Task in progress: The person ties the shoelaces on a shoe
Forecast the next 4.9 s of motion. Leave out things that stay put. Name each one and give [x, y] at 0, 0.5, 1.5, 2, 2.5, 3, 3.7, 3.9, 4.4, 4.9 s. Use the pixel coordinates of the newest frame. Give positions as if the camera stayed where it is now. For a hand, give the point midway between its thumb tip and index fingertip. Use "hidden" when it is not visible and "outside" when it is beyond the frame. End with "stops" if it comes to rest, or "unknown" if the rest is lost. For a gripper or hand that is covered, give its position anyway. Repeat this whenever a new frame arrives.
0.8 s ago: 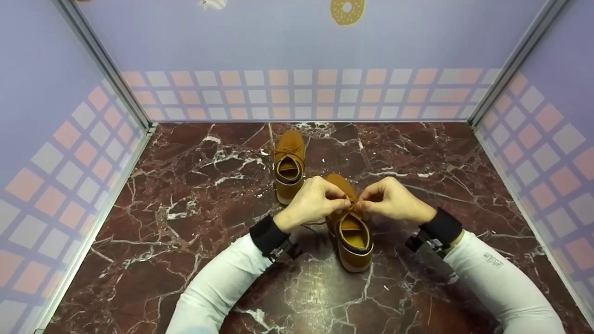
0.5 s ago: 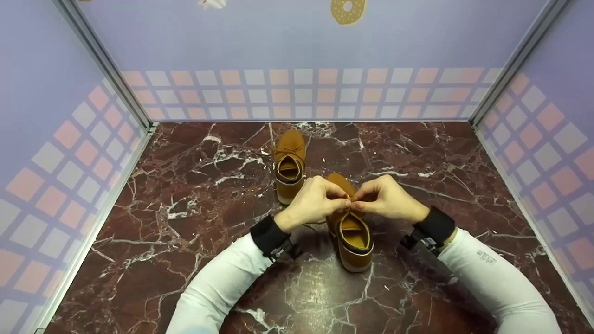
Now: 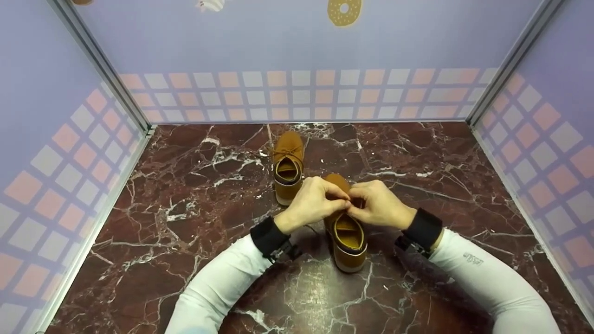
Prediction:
tan lace-up shoe: [345, 223] [345, 223] [345, 223] [345, 223] [345, 223] [345, 223] [342, 218] [339, 211] [333, 184] [331, 173]
tan shoelace: [350, 205] [349, 203] [350, 204] [346, 203] [344, 205] [343, 211] [342, 206] [341, 197] [335, 171] [330, 159]
left hand: [346, 198] [343, 198] [342, 200] [334, 200] [321, 205] [319, 209] [316, 198] [320, 186] [315, 166] [313, 156]
right hand: [345, 203] [344, 198] [350, 192] [352, 193] [361, 199] [360, 206] [361, 199] [358, 192] [345, 165] unknown

